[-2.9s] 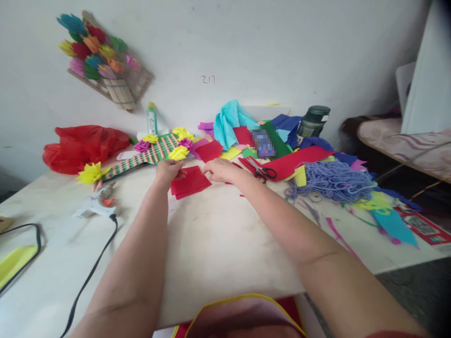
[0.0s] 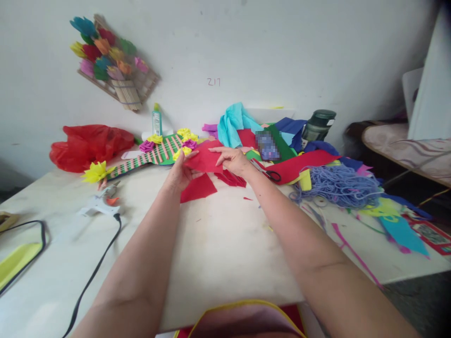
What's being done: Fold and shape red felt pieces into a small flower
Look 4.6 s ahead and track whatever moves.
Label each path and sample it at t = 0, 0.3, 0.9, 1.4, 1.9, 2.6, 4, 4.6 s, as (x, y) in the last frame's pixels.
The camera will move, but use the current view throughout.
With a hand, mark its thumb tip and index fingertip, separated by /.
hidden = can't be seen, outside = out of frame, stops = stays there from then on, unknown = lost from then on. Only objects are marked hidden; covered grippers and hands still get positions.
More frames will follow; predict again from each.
red felt square: (205, 158) (206, 161) (210, 160) (210, 161) (212, 166) (213, 169) (216, 180) (215, 180)
left hand: (186, 150)/(199, 154) (200, 163)/(199, 156) (204, 164)/(196, 144) (204, 164)/(201, 153) (200, 172)/(200, 171) (203, 164)/(201, 165) (209, 169)/(211, 167) (205, 168)/(211, 161)
right hand: (223, 162)/(217, 167) (225, 163)/(218, 166) (227, 157)/(220, 142) (221, 160)/(225, 161) (228, 158)/(222, 160) (220, 163)/(229, 162) (220, 167)/(222, 162) (222, 165)/(218, 160)

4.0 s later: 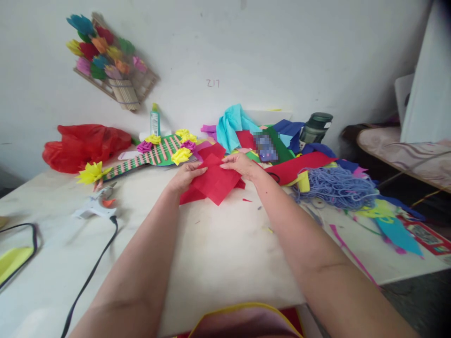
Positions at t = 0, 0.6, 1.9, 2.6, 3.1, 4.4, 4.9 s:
left hand: (208, 170)/(210, 169) (204, 170)/(210, 162) (208, 169)/(210, 159) (214, 173)/(213, 172) (218, 173)/(214, 176) (207, 174)/(206, 176) (207, 176)/(210, 165)
right hand: (220, 169)/(221, 164) (221, 166)/(217, 162) (217, 164)/(216, 163) (216, 167)/(229, 171) (215, 168)/(223, 172) (218, 163)/(225, 166) (218, 161)/(225, 165)

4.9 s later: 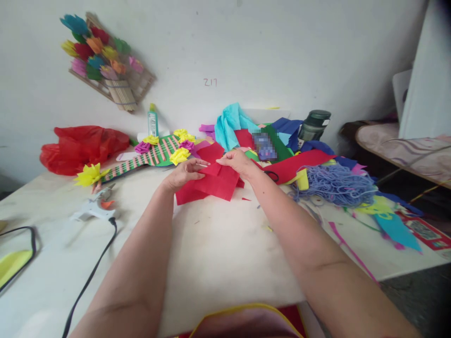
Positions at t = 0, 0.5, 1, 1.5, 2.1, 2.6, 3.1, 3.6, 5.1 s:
left hand: (205, 176)/(208, 165) (203, 169)/(208, 161) (200, 169)/(206, 165) (212, 170)/(206, 175) (211, 169)/(206, 174) (215, 169)/(210, 172) (214, 171)/(207, 175) (210, 171)/(194, 178) (205, 160)/(199, 168)

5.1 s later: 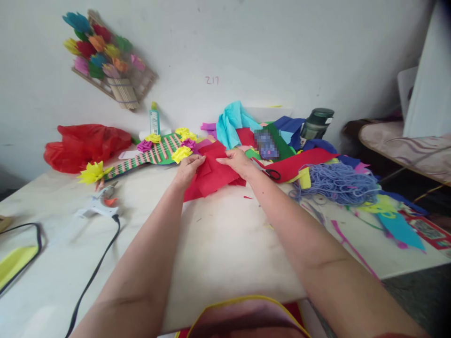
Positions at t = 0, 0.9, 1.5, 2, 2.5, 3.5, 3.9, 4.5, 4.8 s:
left hand: (207, 158)/(201, 166) (204, 158)/(201, 165) (205, 158)/(200, 164) (206, 155)/(199, 165) (209, 156)/(202, 166) (216, 159)/(206, 166) (217, 160)/(207, 167) (215, 157)/(206, 166) (214, 155)/(204, 165)
right hand: (216, 160)/(230, 161) (217, 160)/(211, 155) (219, 164)/(212, 161) (218, 165)/(211, 164) unknown

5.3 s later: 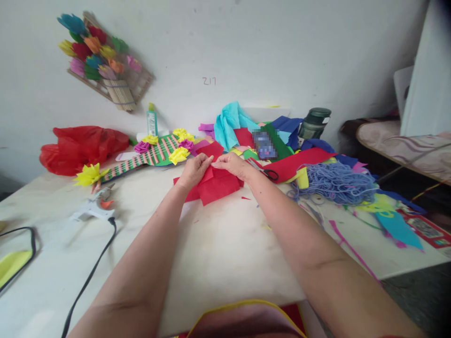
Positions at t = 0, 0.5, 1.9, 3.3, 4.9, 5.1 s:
red felt square: (216, 181) (214, 180) (208, 167) (207, 161) (211, 163) (211, 162)
left hand: (213, 159)/(204, 167) (212, 158)/(201, 168) (196, 147)/(187, 163) (192, 147)/(186, 165) (205, 160)/(198, 168) (205, 159)/(198, 168)
right hand: (211, 165)/(224, 168) (211, 167)/(223, 170) (219, 148)/(215, 159) (203, 165)/(206, 158) (207, 159)/(210, 159) (206, 162)/(211, 158)

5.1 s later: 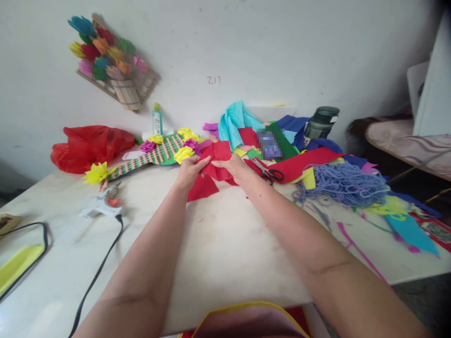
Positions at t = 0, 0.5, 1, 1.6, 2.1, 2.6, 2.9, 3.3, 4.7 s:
right hand: (211, 162)/(216, 157) (212, 161)/(216, 155) (209, 166)/(212, 160) (209, 164)/(212, 163) (210, 159)/(217, 166) (213, 157)/(222, 164) (213, 157)/(214, 162) (214, 157)/(210, 156) (214, 159)/(210, 165)

